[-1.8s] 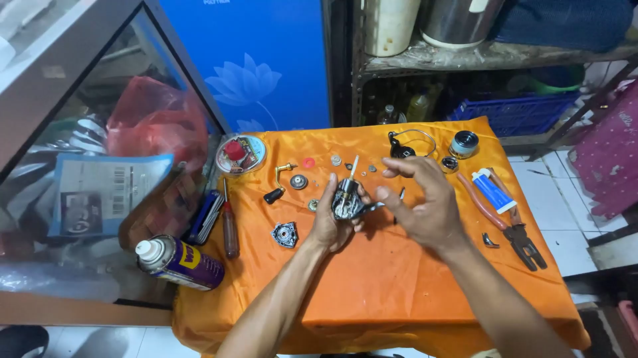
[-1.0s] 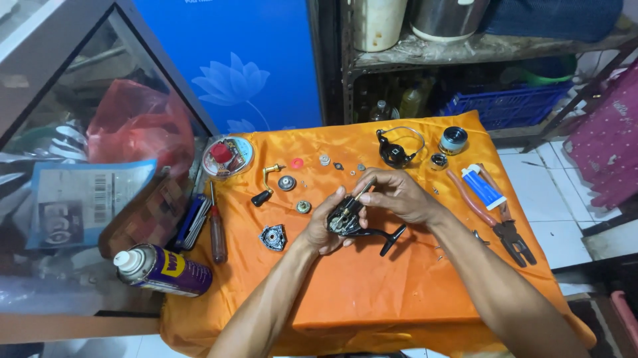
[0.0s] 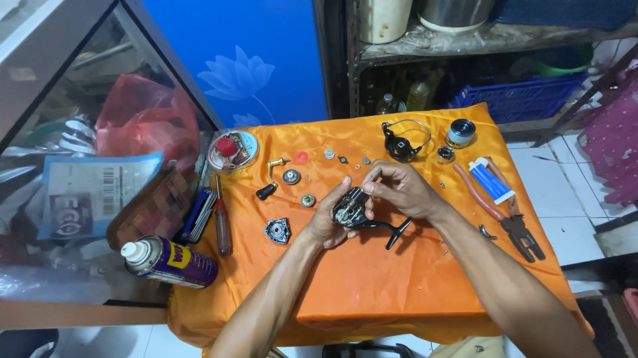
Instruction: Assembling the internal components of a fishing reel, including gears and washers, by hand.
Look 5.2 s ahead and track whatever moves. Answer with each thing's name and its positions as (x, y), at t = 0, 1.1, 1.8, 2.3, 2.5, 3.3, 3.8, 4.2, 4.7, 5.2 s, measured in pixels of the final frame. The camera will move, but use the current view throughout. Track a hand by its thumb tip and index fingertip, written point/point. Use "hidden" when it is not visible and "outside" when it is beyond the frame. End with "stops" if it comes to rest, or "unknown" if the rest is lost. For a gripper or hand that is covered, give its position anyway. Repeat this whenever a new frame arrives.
black fishing reel body with shaft: (351, 209) (352, 207) (350, 203) (348, 193) (349, 192) (341, 188) (344, 192) (347, 191) (350, 187) (350, 184)
left hand: (347, 178)/(373, 200) (350, 177)/(372, 199) (345, 173)/(371, 195) (333, 171)/(351, 175) (335, 173)/(353, 175) (322, 168)/(344, 167) (327, 166)/(359, 177) (329, 169)/(356, 172) (338, 174)/(352, 170) (335, 173)/(357, 169)
right hand: (365, 187)/(361, 190) (367, 188)/(362, 187) (381, 169)/(375, 153) (358, 211)/(350, 191) (359, 208)/(350, 190) (361, 201)/(358, 186) (366, 187)/(368, 178) (354, 202)/(351, 188) (353, 201)/(350, 189) (351, 196)/(349, 185)

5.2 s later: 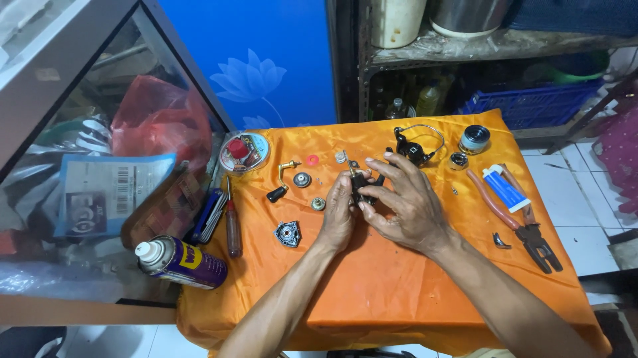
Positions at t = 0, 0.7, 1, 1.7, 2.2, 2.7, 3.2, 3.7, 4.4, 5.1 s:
black fishing reel body with shaft: (360, 189) (357, 192) (361, 192) (356, 190) (359, 190) (356, 188) (357, 189) (363, 201) (368, 210) (367, 210)
left hand: (346, 177)/(367, 174) (339, 177)/(371, 178) (345, 176)/(372, 175) (335, 176)/(366, 176) (343, 175)/(366, 173) (339, 175)/(361, 170) (339, 174)/(365, 172) (352, 176)/(377, 189) (368, 182)/(383, 192) (367, 182)/(385, 188)
right hand: (361, 200)/(360, 190) (361, 203)/(364, 189) (362, 203)/(363, 190) (366, 201)/(368, 184) (360, 205)/(361, 190) (358, 203)/(358, 188) (358, 204)/(360, 189) (374, 192)/(376, 166) (377, 187)/(376, 189) (373, 183)/(377, 192)

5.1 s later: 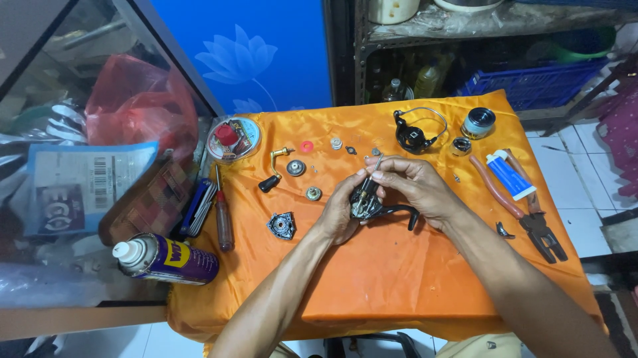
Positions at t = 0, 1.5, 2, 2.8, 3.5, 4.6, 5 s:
black fishing reel body with shaft: (365, 200) (365, 198) (342, 186) (349, 185) (343, 181) (350, 187) (352, 185)
left hand: (364, 171)/(383, 177) (362, 170)/(384, 180) (327, 160)/(356, 170) (334, 164)/(360, 170) (329, 167)/(352, 166) (338, 162)/(366, 172) (335, 163)/(363, 170)
right hand: (372, 172)/(375, 182) (375, 170)/(373, 167) (358, 210)/(357, 194) (354, 210)/(347, 189) (346, 209)/(344, 184) (357, 196)/(358, 186) (352, 203)/(350, 188)

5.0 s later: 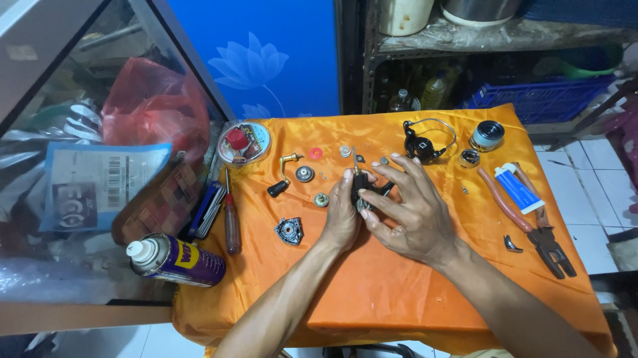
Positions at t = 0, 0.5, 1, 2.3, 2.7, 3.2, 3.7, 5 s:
black fishing reel body with shaft: (362, 192) (361, 188) (358, 191) (366, 190) (366, 190) (366, 191) (364, 188) (378, 218)
left hand: (345, 170)/(372, 178) (348, 173)/(369, 175) (339, 171)/(369, 177) (354, 171)/(373, 175) (357, 174)/(371, 179) (354, 175)/(369, 181) (351, 172)/(370, 179) (380, 187)/(398, 198)
right hand: (362, 210)/(361, 195) (362, 208)/(361, 191) (375, 199)/(376, 186) (370, 200)/(366, 190) (366, 202)/(364, 192) (366, 201)/(365, 193) (364, 201)/(366, 191) (392, 194)/(387, 195)

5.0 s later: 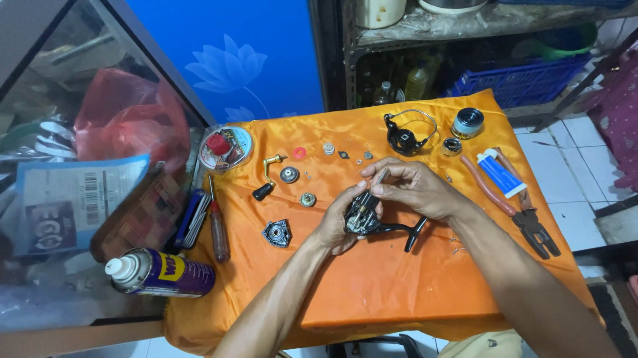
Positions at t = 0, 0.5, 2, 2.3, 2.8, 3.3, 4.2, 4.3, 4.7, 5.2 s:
left hand: (363, 183)/(382, 192) (365, 183)/(384, 185) (368, 182)/(387, 188) (367, 183)/(385, 191) (367, 184)/(386, 184) (366, 185)/(386, 192) (357, 195)/(377, 199) (364, 206)/(383, 200) (358, 208)/(377, 204) (354, 206)/(366, 215)
right hand: (375, 189)/(370, 190) (374, 187)/(371, 191) (376, 190)/(374, 193) (376, 188)/(374, 192) (378, 187)/(374, 191) (377, 189)/(374, 193) (377, 193)/(381, 196) (378, 193)/(381, 196) (376, 198)/(373, 198) (371, 211)/(366, 206)

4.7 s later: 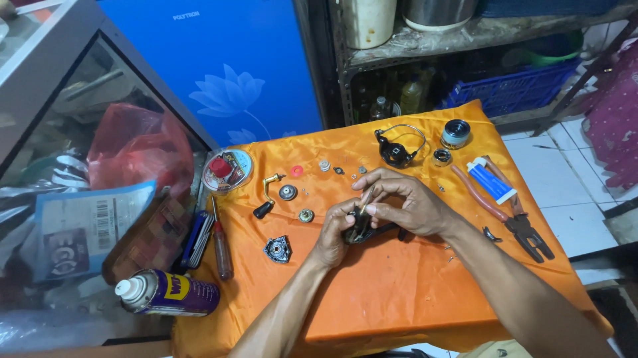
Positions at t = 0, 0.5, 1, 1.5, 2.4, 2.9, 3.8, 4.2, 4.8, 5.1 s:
left hand: (353, 219)/(371, 214) (349, 217)/(362, 226) (349, 218)/(363, 226) (348, 218)/(364, 225) (344, 219)/(361, 222) (347, 221)/(362, 222) (346, 223)/(358, 223) (347, 222)/(357, 224) (346, 214)/(368, 210) (339, 211)/(362, 217)
right hand: (367, 208)/(366, 209) (363, 220)/(358, 216) (364, 221)/(359, 217) (362, 220)/(359, 217) (364, 221)/(356, 216) (364, 221)/(356, 218) (359, 220)/(354, 219) (359, 218)/(354, 217) (360, 212)/(353, 211) (363, 214)/(354, 211)

